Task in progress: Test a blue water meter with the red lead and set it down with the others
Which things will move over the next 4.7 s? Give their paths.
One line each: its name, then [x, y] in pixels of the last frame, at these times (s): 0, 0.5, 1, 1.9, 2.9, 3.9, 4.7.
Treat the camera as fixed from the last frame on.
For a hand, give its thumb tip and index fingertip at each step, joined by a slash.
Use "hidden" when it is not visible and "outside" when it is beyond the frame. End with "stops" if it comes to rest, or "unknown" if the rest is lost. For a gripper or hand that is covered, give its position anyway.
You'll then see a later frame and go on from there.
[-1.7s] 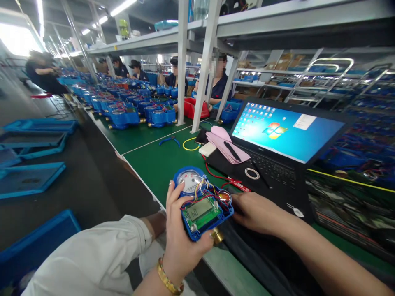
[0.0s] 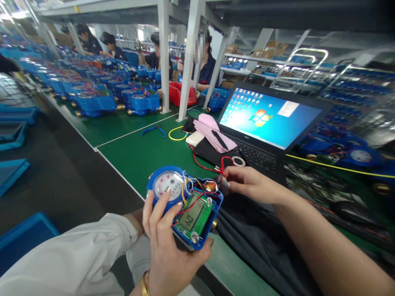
blue water meter: [185, 206] [188, 194] [188, 200] [191, 192] [192, 195] [183, 194] [182, 194]
red test lead: [221, 169] [220, 169] [217, 170] [256, 162] hidden [202, 171] [206, 171]
left hand: [202, 228]/[180, 206] [203, 213]/[184, 191] [201, 222]/[183, 198] [202, 212]/[186, 187] [207, 234]/[189, 195] [216, 244]/[188, 197] [214, 236]/[188, 197]
right hand: [224, 188]/[223, 189] [258, 180]/[253, 183] [234, 182]/[233, 188] [243, 178]/[232, 175] [227, 206]/[224, 197] [200, 212]/[199, 211] [201, 209]/[199, 212]

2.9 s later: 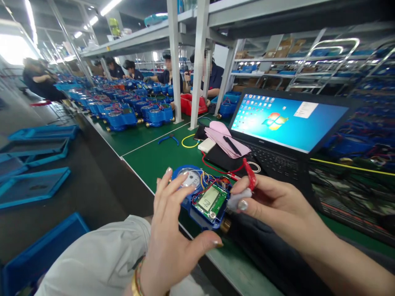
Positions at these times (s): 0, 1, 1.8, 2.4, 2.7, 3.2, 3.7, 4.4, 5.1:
blue water meter: [202, 197] [195, 197] [195, 197] [193, 196] [193, 194] stops
red test lead: [246, 173] [206, 173] [210, 174] [207, 172] [206, 171] [206, 168] [205, 169] [203, 170] [207, 171]
left hand: [217, 233]/[199, 197] [228, 246]/[199, 200] [226, 238]/[200, 200] [216, 233]/[197, 200] [203, 226]/[197, 198] [202, 224]/[198, 197] [202, 225]/[198, 197] [213, 223]/[201, 196] [208, 222]/[198, 196]
right hand: [234, 207]/[232, 199] [210, 212]/[209, 211] [211, 210]/[210, 213] [211, 209]/[215, 221] [210, 207]/[211, 218] [210, 201]/[212, 216] [212, 201]/[212, 216] [212, 204]/[215, 216] [211, 205]/[214, 216]

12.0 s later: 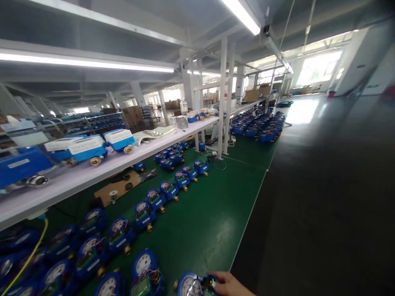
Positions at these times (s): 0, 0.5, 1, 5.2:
blue water meter: [196, 286] [226, 223] [223, 191] [222, 181]
right hand: [211, 287]/[208, 283] [233, 216]/[232, 216] [230, 180]/[230, 185] [238, 200]/[238, 201]

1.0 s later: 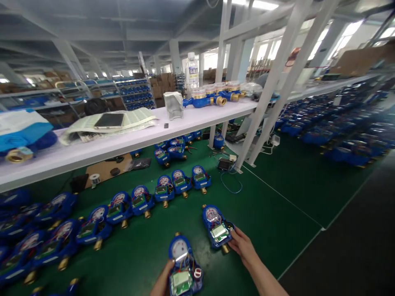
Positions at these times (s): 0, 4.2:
blue water meter: [217, 227] [223, 209]
right hand: [230, 229]/[231, 226] [235, 254]/[234, 254]

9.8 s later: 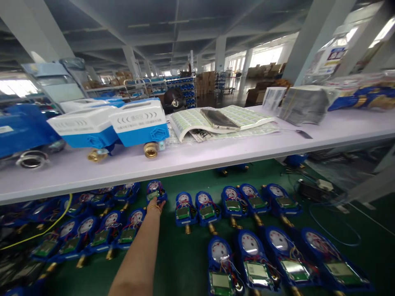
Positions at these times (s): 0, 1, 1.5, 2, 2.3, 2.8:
blue water meter: [156, 193] [149, 187] [149, 187] hidden hidden hidden
blue water meter: [185, 209] [184, 208] [183, 197] [167, 184] stops
left hand: [157, 191]/[158, 193] [192, 220]/[175, 205] [188, 204]/[173, 195] [173, 182]/[163, 178] [182, 183]/[166, 176] [209, 213]/[199, 199]

